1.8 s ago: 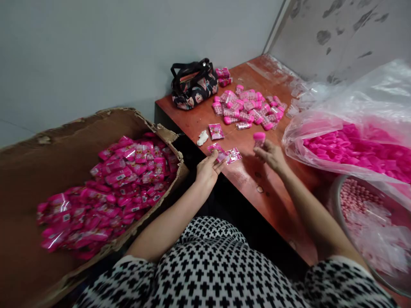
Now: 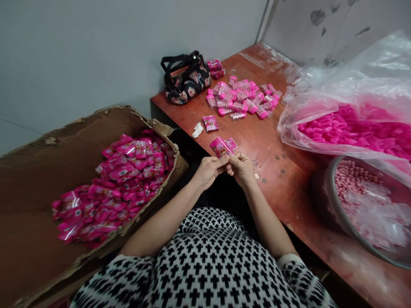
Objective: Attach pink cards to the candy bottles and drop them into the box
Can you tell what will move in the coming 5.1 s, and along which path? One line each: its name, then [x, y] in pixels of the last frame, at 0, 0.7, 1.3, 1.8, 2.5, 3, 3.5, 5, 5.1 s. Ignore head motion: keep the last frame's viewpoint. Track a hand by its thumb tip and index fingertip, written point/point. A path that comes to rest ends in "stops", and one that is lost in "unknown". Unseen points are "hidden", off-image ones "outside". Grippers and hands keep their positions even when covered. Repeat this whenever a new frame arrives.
pink printed card sleeve: [231, 145] [231, 145] [228, 145] [230, 144] [220, 145] [218, 145] [218, 147] [230, 146] [230, 145]
candy bottle with pink cap: [265, 111] [265, 111] [265, 111] [265, 111] [258, 112] [250, 126] [245, 149] [233, 161] [233, 162]
left hand: [231, 158]/[231, 166] [198, 130]/[199, 129] [223, 146]/[226, 144] [228, 151]/[230, 154] [220, 147]/[221, 149] [217, 147]/[218, 149] [215, 144]/[215, 146] [235, 147]/[231, 155] [237, 149]/[232, 156]
right hand: [228, 156]/[232, 161] [231, 153]/[234, 159] [239, 148]/[240, 153] [228, 149]/[229, 140] [261, 115]/[255, 112] [255, 129]/[253, 125] [248, 150]/[245, 157] [237, 166]/[232, 166] [238, 164]/[232, 168]

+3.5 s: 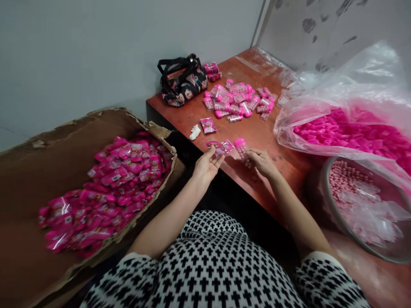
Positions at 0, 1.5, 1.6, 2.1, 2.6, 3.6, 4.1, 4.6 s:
pink printed card sleeve: [217, 150] [230, 150] [231, 149] [228, 145] [233, 145] [239, 147] [235, 150] [234, 153]
candy bottle with pink cap: [243, 151] [233, 164] [233, 165] [232, 159] [233, 160] [237, 164] [235, 167] [233, 168]
left hand: [214, 147]/[214, 148] [234, 150]/[230, 157] [236, 152]/[230, 159] [236, 150]/[231, 158] [233, 152]/[232, 158] [238, 156]/[235, 161] [237, 158]/[235, 162] [238, 162]/[238, 166]
right hand: [246, 152]/[244, 160] [236, 168]/[231, 169] [237, 167]/[231, 170] [235, 167]/[230, 164] [235, 167]/[230, 165] [238, 167]/[233, 165] [236, 170]/[231, 169] [235, 173]/[230, 170]

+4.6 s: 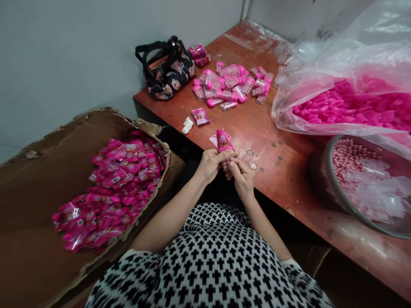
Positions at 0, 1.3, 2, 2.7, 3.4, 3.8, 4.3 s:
pink printed card sleeve: [224, 142] [225, 145] [220, 143] [223, 145] [233, 153] [217, 135] [223, 139]
candy bottle with pink cap: [227, 158] [230, 161] [223, 161] [226, 164] [226, 167] [215, 152] [225, 154]
left hand: [233, 152]/[234, 156] [228, 152]/[232, 158] [215, 146]/[223, 153] [220, 149]/[229, 158] [219, 154]/[224, 150] [215, 145]/[220, 151] [215, 144]/[227, 149]
right hand: [231, 163]/[226, 161] [234, 163]/[229, 162] [234, 158]/[230, 152] [236, 157]/[234, 158] [236, 167]/[235, 171] [216, 182]/[218, 187] [227, 164]/[227, 159]

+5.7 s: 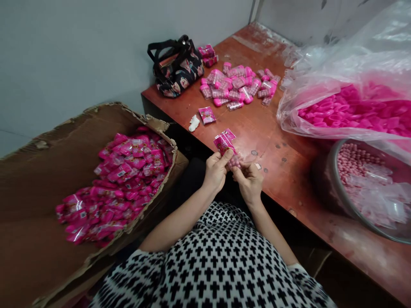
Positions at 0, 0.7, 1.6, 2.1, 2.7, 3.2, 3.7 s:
pink printed card sleeve: [224, 146] [232, 150] [174, 131] hidden hidden hidden hidden
candy bottle with pink cap: [231, 157] [233, 157] [179, 135] hidden hidden hidden hidden
pink printed card sleeve: [229, 135] [229, 135] [229, 135] [229, 135] [226, 134] [227, 133] [222, 129]
left hand: [234, 149]/[233, 153] [244, 160]/[242, 164] [178, 144]/[194, 142] [198, 121]/[201, 118] [224, 139]/[226, 137] [227, 139]/[228, 139] [222, 137]/[222, 141]
right hand: [235, 167]/[237, 165] [236, 169]/[238, 171] [230, 159]/[235, 152] [234, 157]/[234, 157] [243, 147]/[242, 148] [228, 135]/[235, 127] [223, 134]/[228, 129]

